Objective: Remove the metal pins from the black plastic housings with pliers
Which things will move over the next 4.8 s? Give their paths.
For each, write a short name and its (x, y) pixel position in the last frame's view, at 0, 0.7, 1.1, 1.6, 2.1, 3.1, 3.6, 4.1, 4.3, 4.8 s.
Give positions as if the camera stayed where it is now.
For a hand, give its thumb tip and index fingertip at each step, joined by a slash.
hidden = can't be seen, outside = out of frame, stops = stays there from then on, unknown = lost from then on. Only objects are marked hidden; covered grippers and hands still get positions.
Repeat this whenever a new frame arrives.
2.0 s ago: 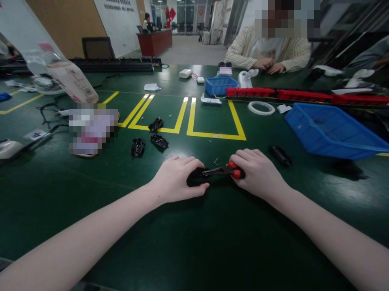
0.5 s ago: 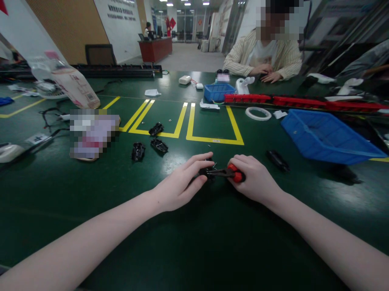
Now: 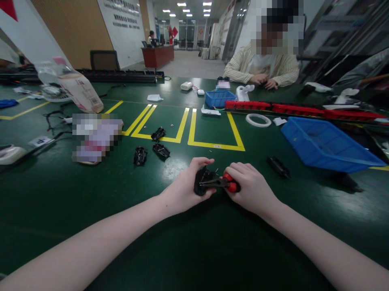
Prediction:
red and black needle-nose pliers: (224, 183) (224, 185) (229, 177) (229, 177) (232, 177) (228, 180) (227, 184) (227, 184) (227, 184) (227, 181)
black plastic housing: (204, 180) (205, 188) (207, 183) (206, 186) (204, 187) (199, 185) (198, 190) (200, 190) stops
left hand: (213, 192)/(212, 161) (223, 202)/(216, 191) (220, 188)/(216, 172) (218, 190)/(215, 178) (213, 188)/(217, 178) (206, 190)/(204, 172) (213, 199)/(198, 188) (209, 194)/(199, 185) (209, 198)/(199, 185) (212, 198)/(201, 179)
right hand: (228, 182)/(227, 182) (229, 183)/(227, 183) (232, 178)/(232, 178) (232, 178)/(232, 177) (236, 174)/(234, 173) (233, 180)/(230, 177) (232, 183)/(230, 182) (230, 185)/(230, 186) (231, 184)/(229, 185) (230, 180)/(226, 176)

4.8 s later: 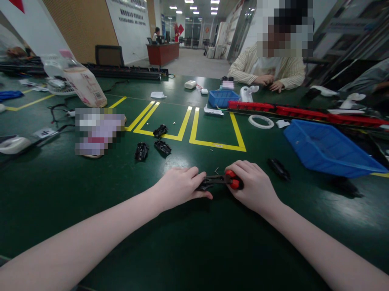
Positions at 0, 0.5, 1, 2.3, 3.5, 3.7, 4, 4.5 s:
left hand: (211, 196)/(202, 176) (208, 197)/(198, 184) (208, 197)/(195, 186) (207, 200)/(188, 192) (207, 198)/(209, 164) (212, 200)/(208, 175) (213, 202)/(198, 187) (212, 201)/(195, 186)
right hand: (230, 179)/(227, 174) (227, 181)/(226, 173) (225, 182)/(228, 175) (232, 173)/(227, 177) stops

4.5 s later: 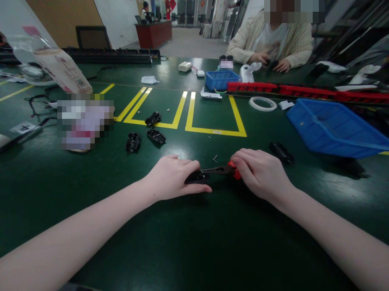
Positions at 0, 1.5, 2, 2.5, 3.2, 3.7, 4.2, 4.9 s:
red and black needle-nose pliers: (229, 170) (229, 173) (228, 171) (226, 170) (230, 173) (244, 168) (242, 172) (239, 182)
left hand: (211, 191)/(193, 176) (213, 193)/(199, 182) (215, 189)/(200, 179) (212, 186)/(199, 175) (210, 193)/(211, 170) (211, 190)/(211, 170) (208, 185)/(207, 172) (211, 194)/(206, 177)
right hand: (232, 158)/(232, 167) (233, 161)/(231, 168) (233, 159)/(232, 166) (217, 181)/(225, 165) (235, 186)/(232, 154) (250, 179)/(251, 157) (250, 182)/(246, 161) (248, 193)/(242, 172)

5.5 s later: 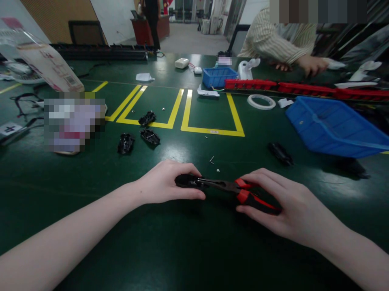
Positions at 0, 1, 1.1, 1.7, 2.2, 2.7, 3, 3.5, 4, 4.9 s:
left hand: (205, 195)/(203, 182) (204, 198)/(191, 185) (205, 197)/(191, 184) (205, 192)/(195, 183) (206, 189)/(199, 180) (202, 193)/(203, 180) (200, 193)/(199, 185) (197, 199)/(202, 183) (198, 200)/(199, 186) (198, 199)/(203, 180)
right hand: (243, 205)/(239, 182) (240, 200)/(238, 178) (239, 198)/(237, 179) (238, 197)/(235, 178) (238, 195)/(234, 178) (237, 197)/(233, 179) (236, 197)/(234, 178) (233, 200)/(235, 182) (234, 197)/(234, 181) (236, 196)/(235, 177)

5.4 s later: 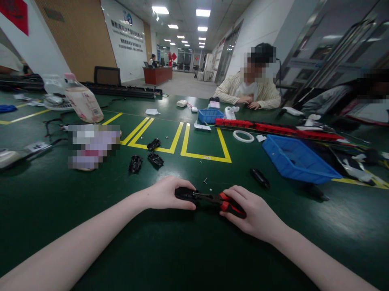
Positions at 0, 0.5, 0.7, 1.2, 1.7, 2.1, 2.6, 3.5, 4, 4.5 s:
left hand: (196, 209)/(197, 196) (197, 207)/(194, 201) (196, 209)/(197, 198) (196, 205)/(194, 200) (197, 208)/(197, 194) (197, 208)/(197, 194) (198, 208)/(204, 186) (198, 206)/(206, 189) (197, 207)/(201, 193) (197, 207)/(200, 196)

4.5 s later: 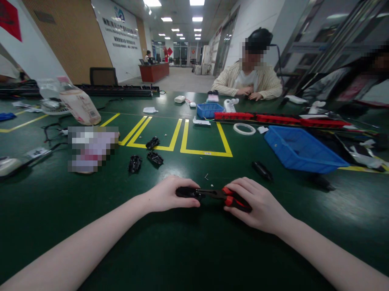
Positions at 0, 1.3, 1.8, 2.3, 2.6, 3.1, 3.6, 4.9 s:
red and black needle-nose pliers: (224, 196) (228, 197) (228, 200) (230, 199) (231, 191) (228, 197) stops
black plastic housing: (188, 193) (192, 200) (193, 203) (196, 203) (195, 201) (194, 199) (193, 199) (193, 193)
left hand: (199, 204)/(202, 193) (204, 215)/(207, 194) (206, 217)/(206, 199) (209, 215)/(211, 200) (207, 214)/(208, 195) (205, 211)/(205, 189) (205, 208)/(208, 195) (203, 207)/(207, 190)
right hand: (227, 206)/(224, 190) (239, 201)/(229, 190) (235, 204)/(228, 197) (238, 203)/(229, 193) (237, 198)/(229, 186) (237, 201)/(228, 189) (238, 203)/(228, 191) (237, 202)/(229, 194)

